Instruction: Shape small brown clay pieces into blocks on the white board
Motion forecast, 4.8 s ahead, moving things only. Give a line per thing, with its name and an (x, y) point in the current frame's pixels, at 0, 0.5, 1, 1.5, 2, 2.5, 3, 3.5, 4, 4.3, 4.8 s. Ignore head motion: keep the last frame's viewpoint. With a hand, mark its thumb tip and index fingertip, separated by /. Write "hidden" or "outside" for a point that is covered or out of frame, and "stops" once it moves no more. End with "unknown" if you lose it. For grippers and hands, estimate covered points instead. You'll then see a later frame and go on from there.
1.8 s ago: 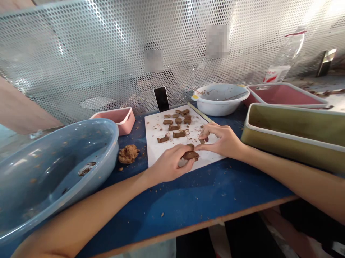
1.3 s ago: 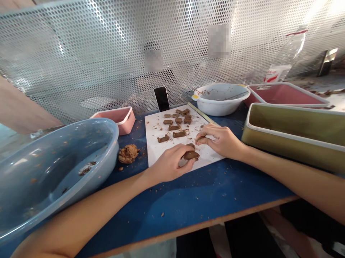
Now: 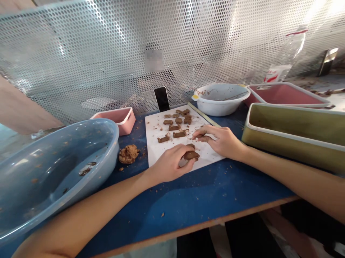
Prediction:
oval brown clay lump: (191, 156) (191, 156) (190, 156) (191, 156) (191, 155) (190, 157) (190, 176) (189, 184) stops
left hand: (194, 160)/(195, 154) (194, 160)/(195, 154) (194, 160)/(195, 154) (194, 160)/(195, 154) (194, 160)/(195, 154) (194, 162)/(195, 156) (196, 167)/(186, 176) (192, 162)/(194, 167) (190, 158)/(189, 166) stops
right hand: (199, 137)/(194, 136) (196, 139)/(194, 130) (197, 138)/(192, 122) (196, 140)/(192, 129) (199, 136)/(194, 137) (199, 137)/(204, 143) (198, 136)/(199, 141) (197, 137)/(199, 143) (197, 138)/(199, 143) (196, 138)/(201, 147) (199, 136)/(203, 142)

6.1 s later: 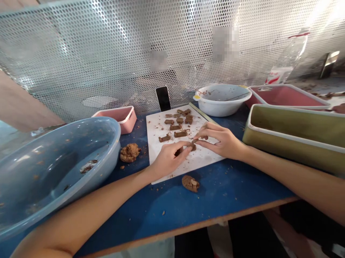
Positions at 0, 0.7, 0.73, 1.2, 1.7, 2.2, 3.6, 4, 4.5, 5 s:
left hand: (190, 148)/(193, 148) (190, 150)/(189, 155) (191, 150)/(189, 155) (190, 151)/(191, 154) (188, 147)/(188, 154) (185, 144)/(183, 153) (187, 148)/(180, 160) (188, 147)/(187, 154) (184, 148)/(191, 148) (183, 147)/(188, 143)
right hand: (197, 143)/(193, 141) (195, 150)/(191, 149) (195, 150)/(191, 149) (195, 150)/(191, 149) (197, 143)/(197, 144) (197, 155)/(191, 154) (191, 149)/(188, 149) (192, 148)/(184, 143) (196, 142)/(202, 149) (195, 138)/(199, 144)

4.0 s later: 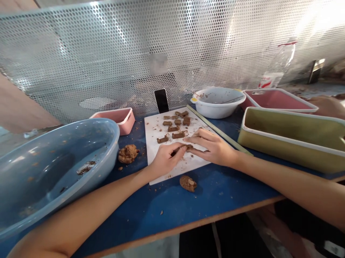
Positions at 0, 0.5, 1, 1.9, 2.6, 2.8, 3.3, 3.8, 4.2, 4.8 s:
left hand: (185, 148)/(184, 155) (182, 149)/(188, 149) (181, 148)/(186, 144) (182, 149)/(187, 146) (182, 149)/(187, 148) stops
right hand: (189, 149)/(181, 144) (193, 143)/(199, 150) (192, 139)/(196, 145) (191, 141)/(195, 144) (194, 137)/(193, 136) (195, 136)/(193, 134) (194, 139)/(189, 136) (193, 142)/(189, 145) stops

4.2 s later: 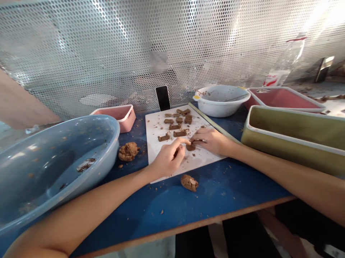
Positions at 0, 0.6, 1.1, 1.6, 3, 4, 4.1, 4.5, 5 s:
right hand: (193, 141)/(189, 144) (194, 142)/(189, 144) (195, 141)/(190, 142) (194, 139)/(191, 141) (195, 142)/(191, 143) (205, 138)/(196, 144) (205, 139)/(194, 145) (203, 140)/(192, 145) (201, 141)/(194, 146)

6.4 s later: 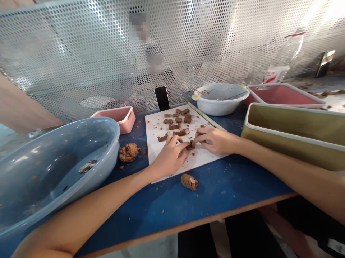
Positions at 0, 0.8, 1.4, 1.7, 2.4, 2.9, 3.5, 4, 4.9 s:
right hand: (201, 142)/(192, 146) (202, 138)/(192, 141) (200, 140)/(189, 141) (194, 138)/(190, 138) (190, 137)/(193, 140) (192, 138)/(194, 141) (192, 140)/(189, 140) (196, 141)/(190, 143) (192, 140)/(190, 143)

